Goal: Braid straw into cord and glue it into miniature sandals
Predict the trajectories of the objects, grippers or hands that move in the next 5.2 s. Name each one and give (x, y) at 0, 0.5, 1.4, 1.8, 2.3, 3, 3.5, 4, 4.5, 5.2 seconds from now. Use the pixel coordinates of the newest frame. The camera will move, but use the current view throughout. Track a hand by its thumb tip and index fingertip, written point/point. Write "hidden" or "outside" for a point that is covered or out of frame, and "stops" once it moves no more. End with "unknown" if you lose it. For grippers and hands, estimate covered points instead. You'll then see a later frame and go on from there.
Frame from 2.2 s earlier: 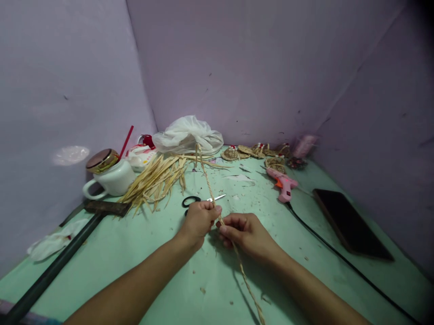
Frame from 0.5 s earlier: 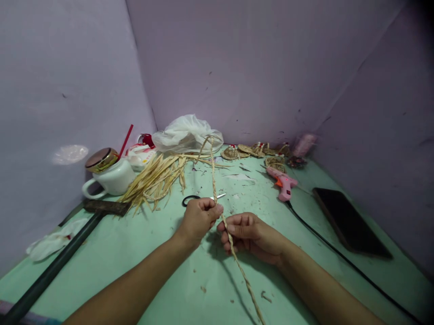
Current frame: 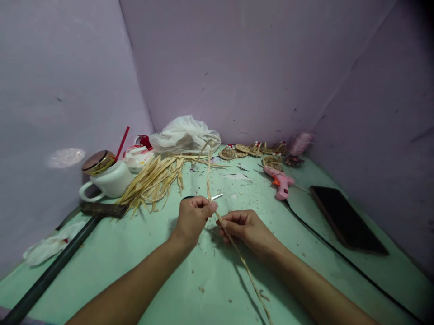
braided straw cord: (219, 218) (234, 215) (242, 216) (240, 209) (243, 213) (240, 209) (236, 209) (222, 219) (220, 227) (219, 221)
black-handled scissors: (206, 200) (204, 203) (224, 210) (218, 209) (219, 211) (217, 206) (190, 191) (184, 194) stops
left hand: (220, 202)/(213, 215) (193, 212)/(200, 209) (214, 222)/(224, 204) (207, 219)/(219, 198) (201, 224)/(221, 204) (204, 215)/(220, 202) (201, 197)/(198, 201) (223, 205)/(215, 211) (227, 213)/(218, 220) (224, 203)/(219, 211)
right hand: (218, 224)/(221, 231) (229, 209)/(230, 213) (235, 209)/(233, 206) (236, 213)/(231, 206) (240, 218)/(235, 211) (241, 212)/(237, 208) (233, 213)/(230, 204) (224, 229)/(220, 226) (219, 237)/(219, 241) (217, 230)/(215, 230)

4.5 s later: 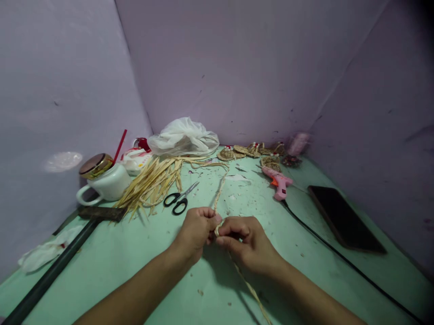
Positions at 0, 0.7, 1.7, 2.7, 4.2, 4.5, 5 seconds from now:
left hand: (224, 215)/(216, 222) (221, 204)/(216, 213) (223, 209)/(214, 217) (223, 209)/(213, 220) (226, 210)/(213, 222) (216, 200)/(205, 213) (214, 199)/(203, 211)
right hand: (217, 239)/(216, 243) (214, 233)/(212, 232) (214, 231)/(214, 233) (215, 229)/(215, 230) (213, 237)/(205, 239) (214, 236)/(215, 236) (217, 243)/(216, 238)

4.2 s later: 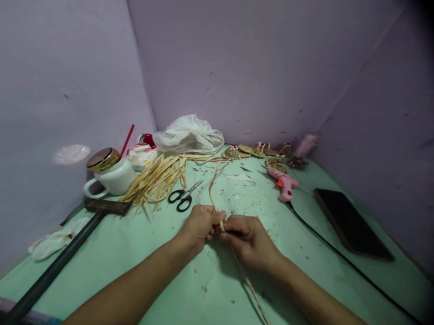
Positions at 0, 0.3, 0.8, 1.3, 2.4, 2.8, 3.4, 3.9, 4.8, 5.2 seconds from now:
braided straw cord: (222, 226) (222, 222) (223, 223) (228, 216) (227, 221) (227, 219) (225, 218) stops
left hand: (232, 209)/(218, 220) (222, 199)/(210, 211) (220, 197)/(209, 209) (220, 197)/(215, 210) (225, 205)/(216, 212) (227, 206)/(218, 215) (230, 208)/(222, 221) (220, 197)/(216, 207) (226, 204)/(217, 213) (226, 205)/(218, 215)
right hand: (219, 235)/(211, 236) (221, 234)/(221, 234) (223, 241)/(222, 236) (226, 223)/(222, 220) (226, 231)/(221, 227) (223, 229)/(222, 227) (225, 225)/(221, 228) (222, 233)/(221, 230) (221, 226)/(224, 228) (225, 226)/(227, 229)

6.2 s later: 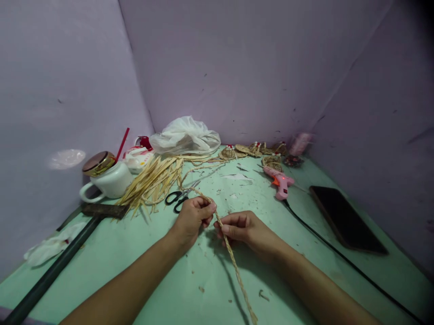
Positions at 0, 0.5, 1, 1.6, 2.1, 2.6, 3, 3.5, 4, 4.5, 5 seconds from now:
left hand: (221, 205)/(214, 208) (228, 211)/(218, 219) (220, 203)/(214, 209) (227, 210)/(216, 221) (227, 210)/(220, 220) (221, 201)/(214, 210) (225, 207)/(216, 217) (212, 193)/(203, 205) (224, 208)/(211, 218) (218, 198)/(203, 208) (223, 211)/(214, 219)
right hand: (219, 230)/(215, 231) (219, 232)/(210, 237) (217, 226)/(213, 227) (220, 234)/(213, 241) (223, 221)/(222, 234) (218, 225)/(217, 236) (218, 225)/(217, 236) (214, 230)/(210, 229) (215, 228)/(219, 237) (216, 235)/(216, 234) (218, 236)/(215, 232)

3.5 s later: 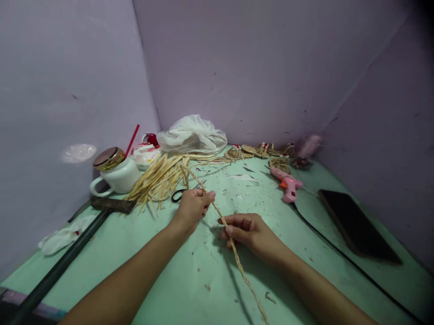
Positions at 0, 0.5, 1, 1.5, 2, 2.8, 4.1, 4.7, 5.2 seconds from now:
left hand: (219, 192)/(209, 203) (231, 207)/(217, 217) (225, 198)/(209, 207) (231, 211)/(220, 218) (231, 212)/(219, 220) (225, 199)/(220, 214) (231, 206)/(221, 217) (228, 203)/(219, 212) (229, 210)/(221, 217)
right hand: (221, 229)/(216, 228) (222, 227)/(226, 236) (223, 234)/(222, 233) (225, 235)/(222, 231) (227, 231)/(219, 238) (223, 231)/(220, 230) (225, 231)/(225, 236) stops

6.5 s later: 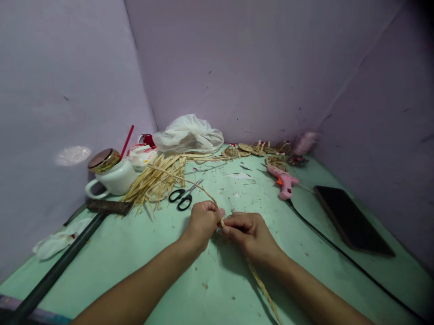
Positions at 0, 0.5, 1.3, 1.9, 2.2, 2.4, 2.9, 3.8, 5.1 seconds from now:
braided straw cord: (222, 223) (225, 219) (222, 218) (223, 220) (223, 220) (222, 220) (226, 220) (223, 221) (227, 214)
left hand: (226, 210)/(219, 215) (229, 206)/(219, 216) (222, 200)/(213, 211) (224, 204)/(215, 214) (224, 206)/(213, 215) (228, 208)/(215, 217) (230, 209)/(214, 216) (228, 206)/(218, 214) (230, 204)/(229, 211)
right hand: (221, 228)/(220, 238) (223, 222)/(223, 228) (221, 223)/(221, 232) (225, 219)/(219, 224) (220, 224)/(222, 234) (222, 226)/(224, 239) (226, 219)/(226, 231) (221, 225)/(218, 228) (222, 217)/(223, 225)

